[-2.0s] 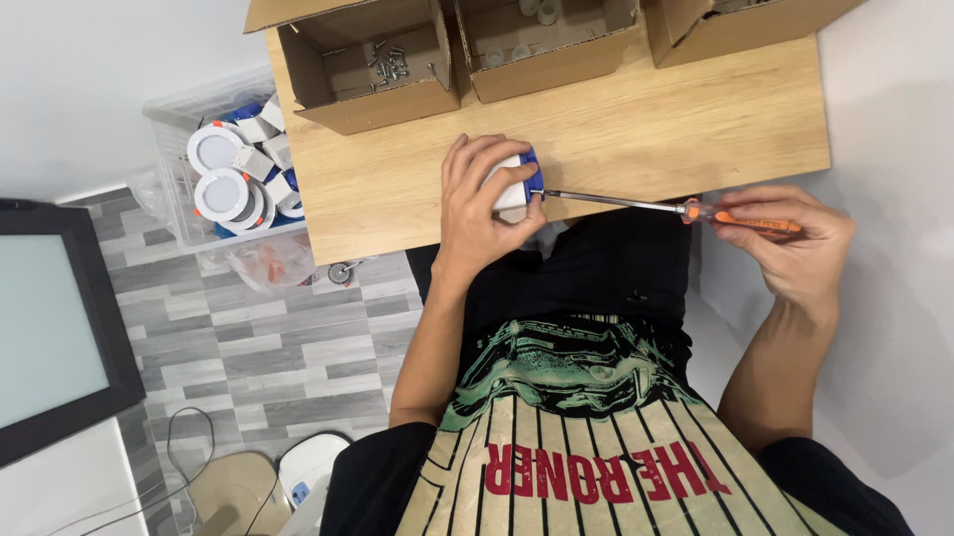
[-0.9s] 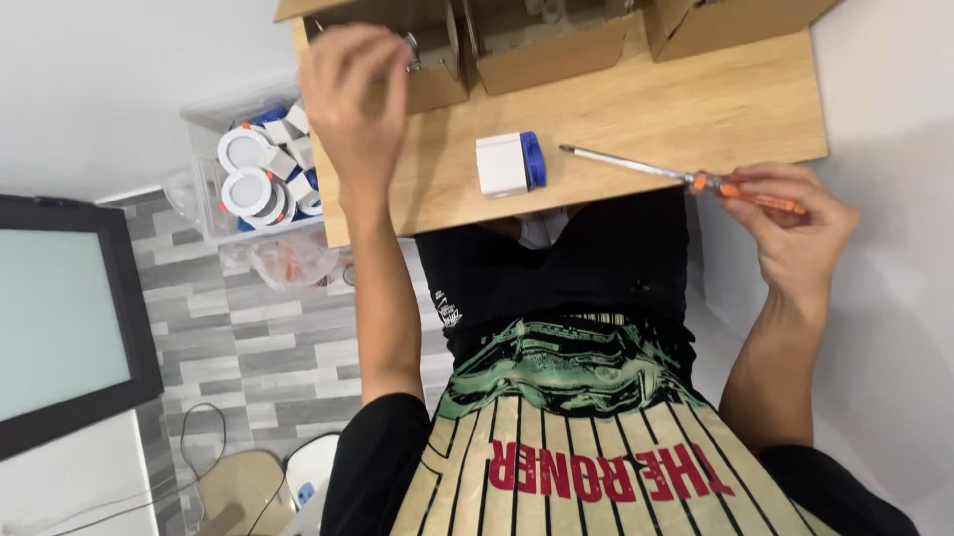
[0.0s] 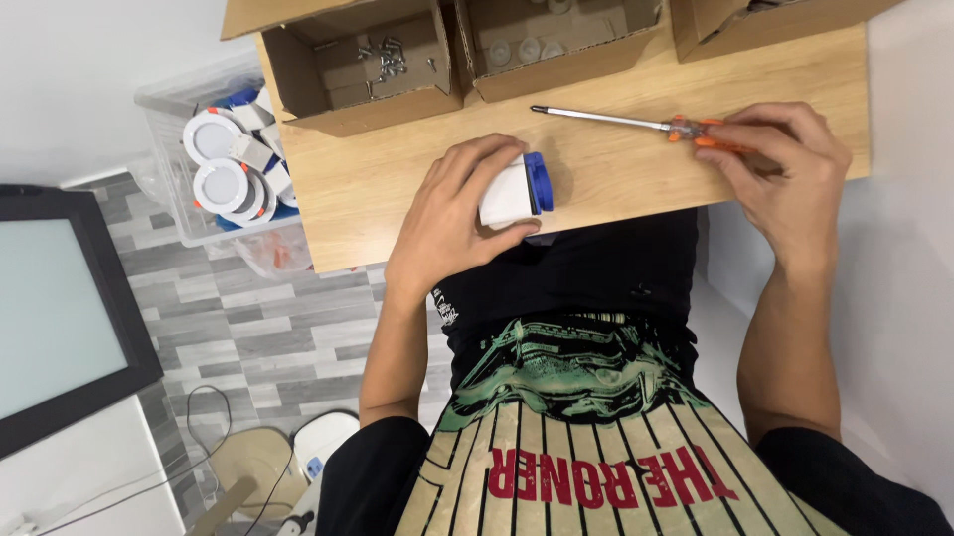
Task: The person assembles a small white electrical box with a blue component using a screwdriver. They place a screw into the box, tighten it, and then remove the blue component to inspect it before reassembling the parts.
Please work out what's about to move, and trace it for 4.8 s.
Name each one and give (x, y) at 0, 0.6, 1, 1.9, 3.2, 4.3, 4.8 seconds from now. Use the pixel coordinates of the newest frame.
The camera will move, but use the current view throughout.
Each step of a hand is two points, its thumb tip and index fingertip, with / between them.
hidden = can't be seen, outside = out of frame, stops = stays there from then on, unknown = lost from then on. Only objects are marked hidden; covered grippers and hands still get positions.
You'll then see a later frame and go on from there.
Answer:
white electrical box: (505, 192) (500, 195) (461, 187) (451, 182) stops
blue socket with flip lid: (538, 182) (536, 188) (554, 188) (549, 266) (537, 277) (538, 271) (512, 262)
black rubber gasket: hidden hidden (554, 188) (548, 262) (540, 281) (547, 275) (700, 210)
left hand: (540, 224)/(523, 147) (525, 226)/(516, 169) (484, 215)/(468, 162) (518, 255)/(553, 226) (515, 249)/(560, 244) (513, 241)/(556, 233) (478, 237)/(522, 225)
right hand: (698, 139)/(715, 124) (528, 234)/(521, 146) (545, 218)/(549, 147) (528, 300)/(549, 226) (546, 254)/(545, 249) (571, 260)/(561, 264) (746, 191)/(748, 199)

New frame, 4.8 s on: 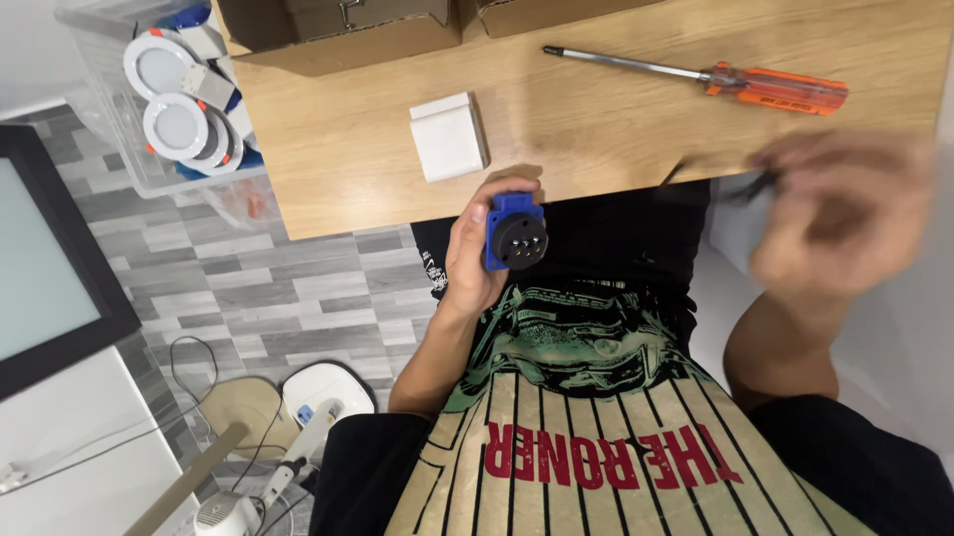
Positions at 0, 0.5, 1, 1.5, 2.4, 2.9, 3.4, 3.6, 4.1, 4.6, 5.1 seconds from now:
orange-handled screwdriver: (698, 76) (698, 76) (684, 80) (690, 172) (620, 258) (632, 249) (629, 255) (644, 234) (649, 234) (647, 236) (624, 257)
blue socket with flip lid: (516, 234) (520, 237) (552, 233) (563, 237) (569, 163) (565, 171) (569, 174) (568, 176) stops
left hand: (478, 206)/(527, 190) (478, 203)/(546, 196) (519, 239)/(547, 175) (567, 287)/(533, 231) (611, 174)/(585, 114) (607, 166)/(591, 129) (589, 166)/(593, 140) (591, 169)/(593, 143) (594, 170)/(597, 144) (592, 172)/(591, 143) (598, 177)/(599, 151)
right hand: (803, 165)/(805, 175) (898, 3)/(948, 22) (663, 94)/(676, 67) (689, 170)/(680, 157) (627, 267)/(611, 224) (633, 247)/(618, 205) (627, 253)/(610, 214) (635, 232)/(620, 204) (641, 230)/(627, 199) (640, 240)/(624, 209) (622, 261)/(603, 227)

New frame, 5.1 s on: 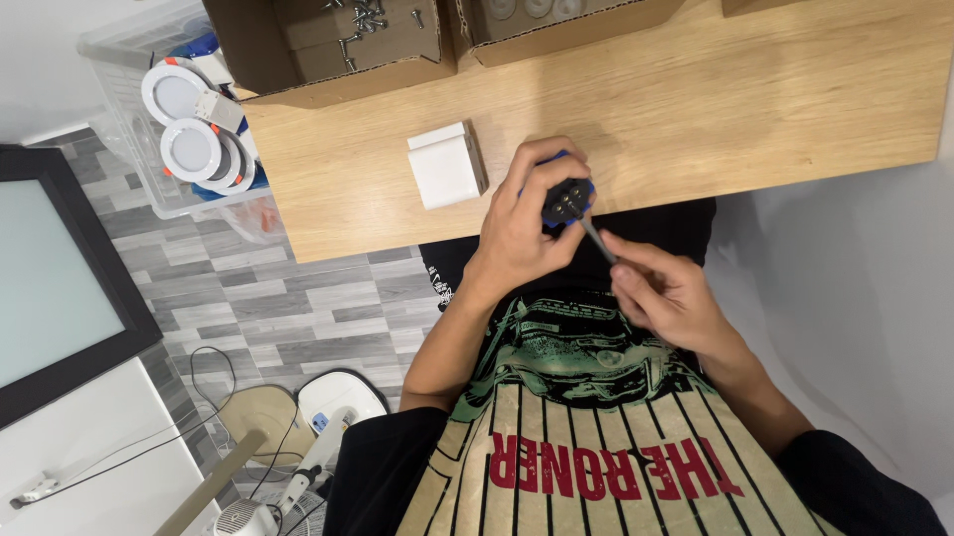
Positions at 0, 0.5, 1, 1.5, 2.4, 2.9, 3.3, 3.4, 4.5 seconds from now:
orange-handled screwdriver: (620, 270) (617, 274) (616, 291) (610, 291) (616, 282) (613, 273) (614, 265) (614, 265) (601, 291)
blue socket with flip lid: (565, 198) (563, 199) (561, 205) (558, 207) (553, 207) (560, 203) (559, 202) (560, 203) (552, 214)
right hand: (620, 273)/(599, 240) (620, 276)/(596, 240) (620, 283)/(587, 246) (614, 284)/(582, 250) (614, 284)/(593, 250) (606, 272)/(587, 241) (612, 268)/(594, 237) (612, 266)/(593, 236) (605, 289)/(577, 253)

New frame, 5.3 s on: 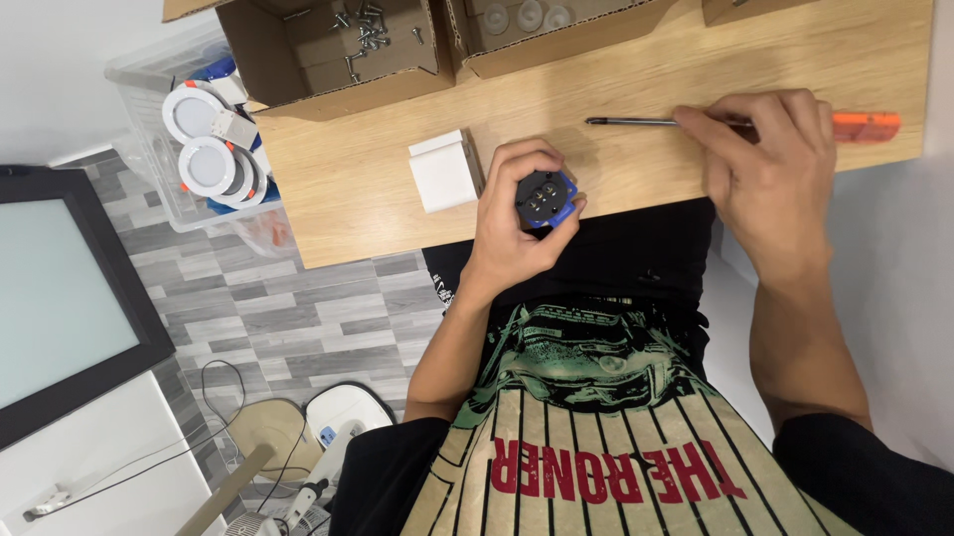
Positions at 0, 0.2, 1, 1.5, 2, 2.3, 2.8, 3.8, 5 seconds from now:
blue socket with flip lid: (546, 199) (545, 198) (544, 199) (545, 198) (545, 200) (547, 198) (553, 208) (559, 246) (576, 252)
left hand: (580, 197)/(558, 166) (582, 196)/(559, 166) (580, 197)/(558, 165) (580, 197)/(558, 165) (580, 200)/(558, 167) (583, 198)/(558, 163) (568, 235)/(562, 159) (520, 213)/(581, 204) (535, 226)/(585, 243)
right hand: (725, 113)/(678, 112) (679, 111)/(672, 108) (763, 474)/outside (661, 492)/(655, 491) (679, 511)/(671, 500) (677, 478)/(661, 474) (593, 227)/(601, 185) (549, 263)/(563, 207) (645, 181)/(628, 190)

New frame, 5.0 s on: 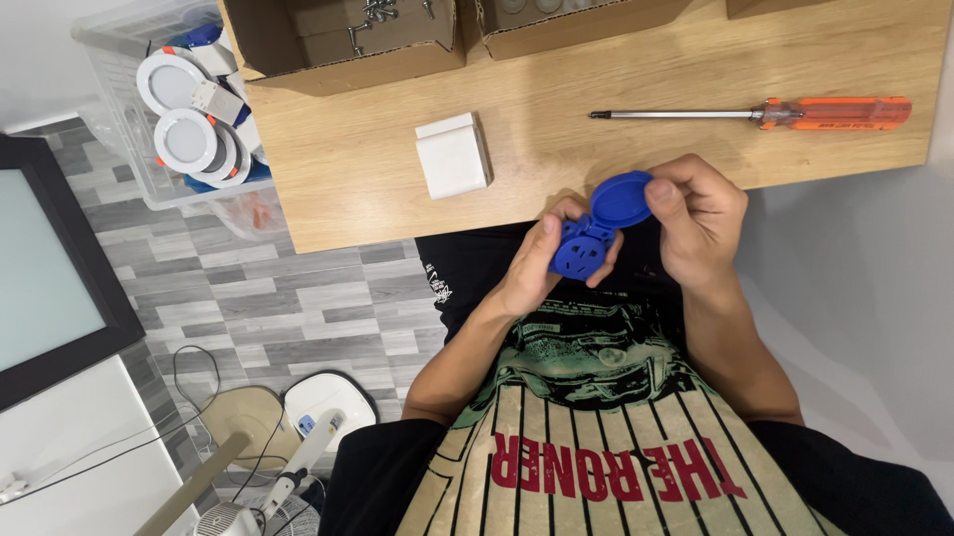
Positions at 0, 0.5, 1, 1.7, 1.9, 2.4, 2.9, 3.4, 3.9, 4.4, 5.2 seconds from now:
blue socket with flip lid: (586, 244) (582, 245) (568, 241) (579, 242) (577, 243) (577, 249) (583, 234) (583, 224) (597, 223) (589, 228) outside
left hand: (546, 216)/(597, 235) (542, 213)/(591, 234) (520, 205)/(576, 218) (564, 248)/(590, 202) (589, 276)/(587, 209) (611, 282)/(590, 214) (603, 272)/(576, 200) (578, 249)/(563, 189) (597, 259)/(580, 210) (596, 270)/(587, 197) outside
right hand: (660, 174)/(640, 183) (644, 191)/(634, 177) (553, 276)/(586, 196) (572, 270)/(591, 192) (612, 254)/(608, 193) (607, 255)/(602, 199) (610, 237)/(610, 197) (611, 232)/(611, 192) (602, 238)/(599, 181) (583, 263)/(617, 190) (562, 211)/(571, 159)

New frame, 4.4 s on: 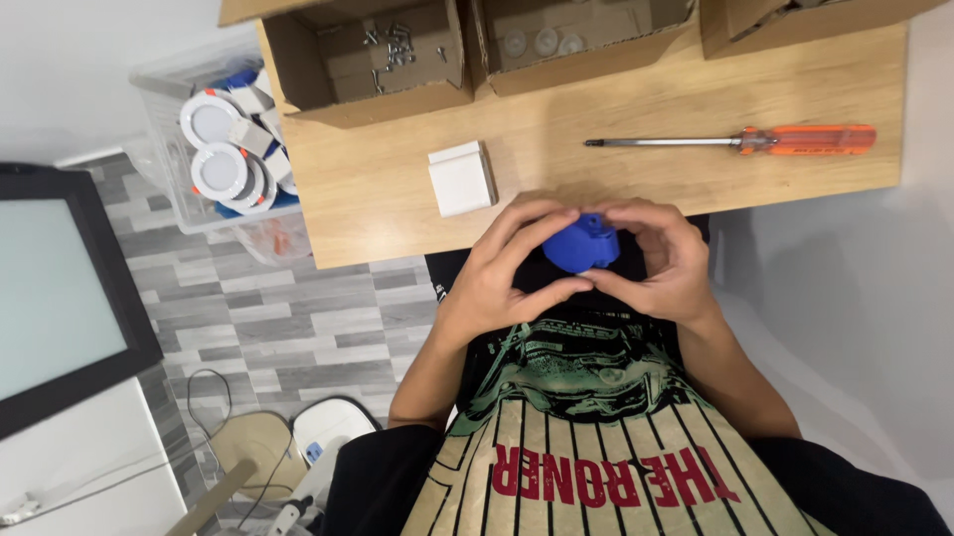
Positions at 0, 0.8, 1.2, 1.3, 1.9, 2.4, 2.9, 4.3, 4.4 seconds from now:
white electrical box: (462, 179) (462, 179) (462, 179) (462, 179) (487, 184) (538, 182) (540, 171) stops
blue socket with flip lid: (581, 243) outside hidden hidden hidden hidden hidden hidden hidden
left hand: (588, 279)/(576, 212) outside (407, 123)/(365, 85) (435, 160)/(394, 121) (530, 215)/(479, 138) (562, 227)/(526, 139) (513, 218)/(521, 124) (535, 213)/(514, 132) (535, 214)/(512, 135)
right hand: (578, 277)/(607, 209) (559, 228)/(565, 182) (559, 231)/(564, 188) (560, 226)/(563, 185) (526, 191)/(522, 135) (572, 172)/(554, 130) (570, 198)/(568, 135) (541, 235)/(565, 129) (548, 230)/(567, 118)

